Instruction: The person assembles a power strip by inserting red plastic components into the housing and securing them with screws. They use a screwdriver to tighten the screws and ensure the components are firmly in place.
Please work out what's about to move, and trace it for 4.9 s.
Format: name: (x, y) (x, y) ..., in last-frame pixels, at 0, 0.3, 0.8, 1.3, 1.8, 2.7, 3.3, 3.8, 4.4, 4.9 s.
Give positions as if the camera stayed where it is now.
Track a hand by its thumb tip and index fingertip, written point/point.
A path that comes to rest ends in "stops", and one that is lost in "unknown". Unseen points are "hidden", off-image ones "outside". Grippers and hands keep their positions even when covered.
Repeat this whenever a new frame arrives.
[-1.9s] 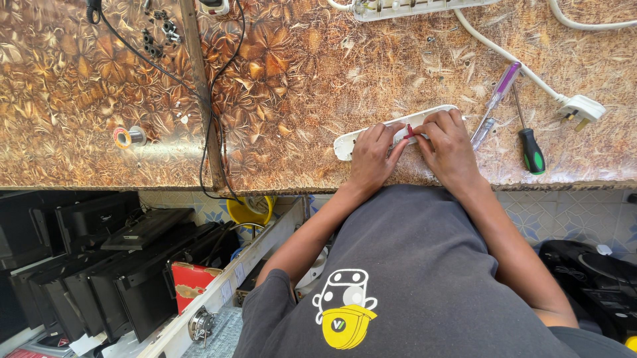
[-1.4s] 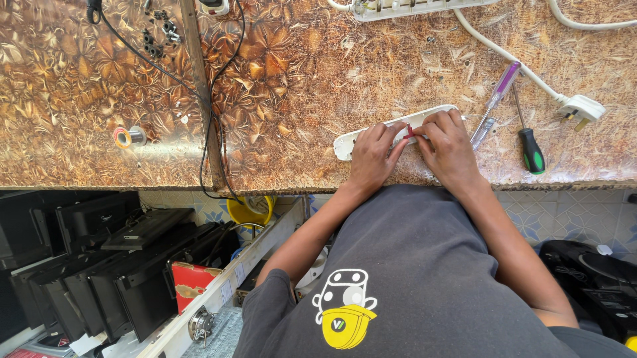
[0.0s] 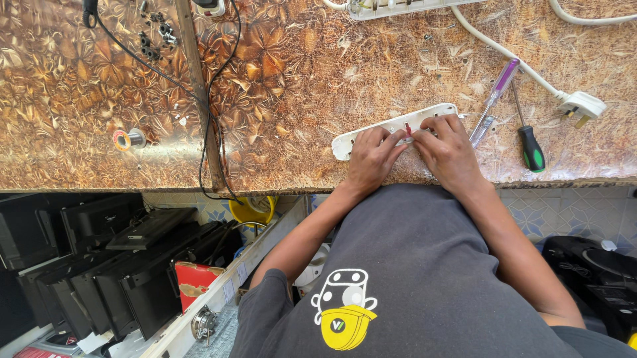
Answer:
white power strip base with metal contacts: (424, 4) (424, 4) (424, 4) (424, 4) (424, 4) (424, 4) (424, 4) (424, 4) (424, 4) outside
left hand: (408, 147)/(406, 133) (407, 146)/(404, 139) (407, 146)/(405, 137) (406, 146)/(405, 140) (407, 144)/(404, 139) (408, 154)/(406, 146) (285, 129)/(290, 115) (313, 119)/(326, 132) (398, 60)/(408, 53) (433, 19)/(437, 16)
right hand: (412, 138)/(415, 136) (410, 138)/(415, 137) (412, 137)/(406, 127) (412, 137)/(408, 131) (414, 133)/(411, 126) (432, 134)/(421, 133) (451, 132)/(438, 132) (451, 134)/(440, 132) (483, 144)/(479, 137) (505, 153)/(501, 146)

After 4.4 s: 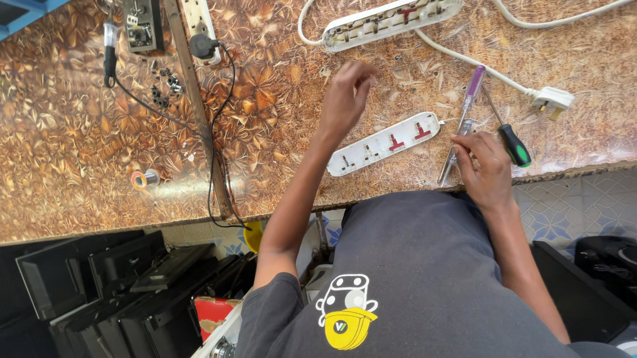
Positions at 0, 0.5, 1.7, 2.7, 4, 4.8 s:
red T-shaped plastic shutter: (406, 15) (406, 15) (406, 15) hidden (404, 4) (418, 55)
left hand: (370, 81)/(378, 74) (397, 43)/(400, 41) (388, 56)/(386, 53) (305, 128)/(305, 121) stops
right hand: (456, 145)/(453, 139) (479, 150)/(475, 145) (466, 148)/(463, 142) (404, 25)/(410, 16) (409, 6)/(407, 9) outside

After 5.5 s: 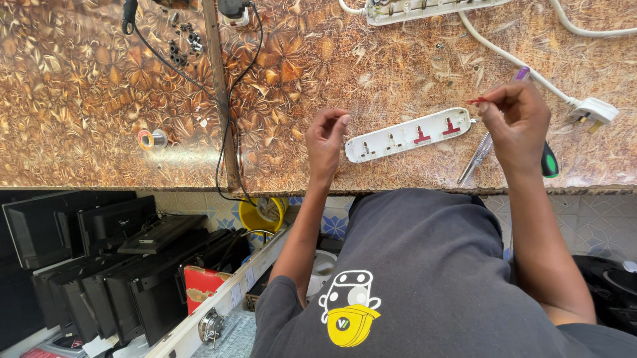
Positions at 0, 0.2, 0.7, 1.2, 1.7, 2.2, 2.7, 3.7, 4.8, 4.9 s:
red T-shaped plastic shutter: (476, 100) (478, 113) (460, 123) (458, 124) (455, 124) (451, 127) (438, 131) stops
left hand: (346, 118)/(346, 116) (375, 131)/(377, 125) (394, 139)/(393, 137) (389, 141)/(389, 136) (396, 157)/(388, 140) (396, 153)/(391, 147) (393, 153)/(391, 148) (398, 177)/(391, 151) (385, 172)/(393, 152) (384, 172)/(393, 154)
right hand: (482, 101)/(489, 99) (482, 113)/(490, 110) (466, 124)/(473, 119) (463, 126)/(469, 121) (460, 127)/(464, 122) (459, 129)/(460, 124) (448, 133)/(449, 128) stops

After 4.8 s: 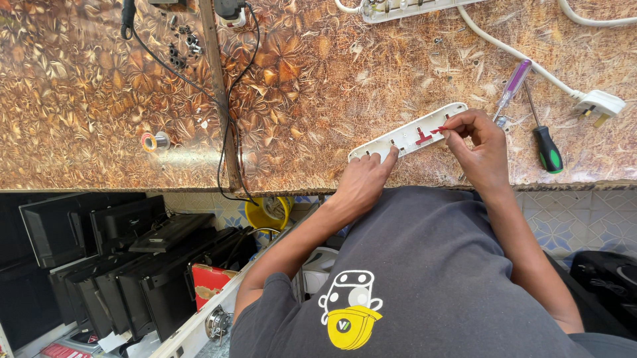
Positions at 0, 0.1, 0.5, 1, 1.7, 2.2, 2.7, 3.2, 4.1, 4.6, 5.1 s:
white power strip cover plate: (408, 135) (408, 135) (407, 136) (408, 136) (407, 136) (412, 133) (423, 128) (430, 120) stops
left hand: (384, 170)/(392, 150) (383, 170)/(392, 152) (392, 172)/(395, 148) (391, 163)/(393, 147) (390, 165)/(397, 150) (395, 162)/(398, 145) (397, 158)/(384, 132) (412, 151)/(409, 133) (407, 138)/(410, 133) (406, 140)/(408, 130) (407, 140)/(411, 127)

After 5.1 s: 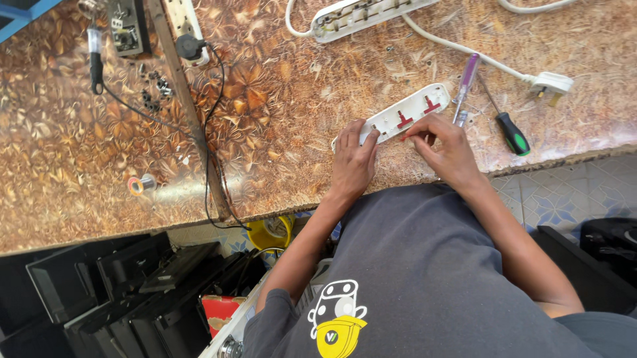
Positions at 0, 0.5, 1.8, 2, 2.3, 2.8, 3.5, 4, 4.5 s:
red T-shaped plastic shutter: (404, 137) (490, 86) (480, 92) stops
right hand: (411, 138)/(406, 133) (492, 91)/(497, 88) (482, 129)/(484, 121) (489, 122)/(495, 132) (488, 107)/(491, 109) (489, 122)/(483, 119) (488, 109)/(494, 111) (497, 114)/(493, 127) (506, 108)/(505, 120)

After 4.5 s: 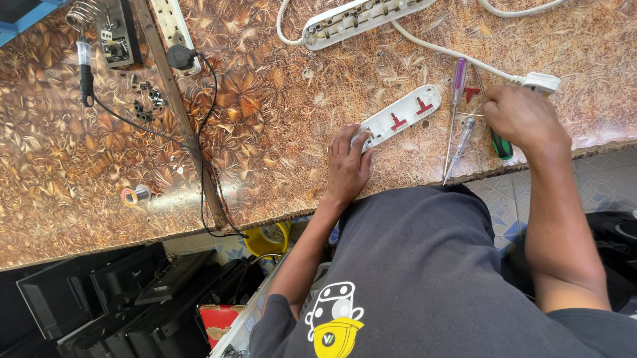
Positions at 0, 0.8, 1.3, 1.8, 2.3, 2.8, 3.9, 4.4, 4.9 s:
thin wooden toothpick: (472, 114) (423, 120) (391, 124) (381, 127) (381, 124) (381, 127) (391, 127) (378, 139) (375, 132)
right hand: (497, 107)/(496, 120) (410, 135)/(395, 115) (377, 123)/(368, 122) (371, 127)/(366, 127) (373, 125)/(367, 126) (373, 128)/(365, 129) (389, 132)/(379, 132) (377, 142)/(376, 135) (371, 135)/(372, 128)

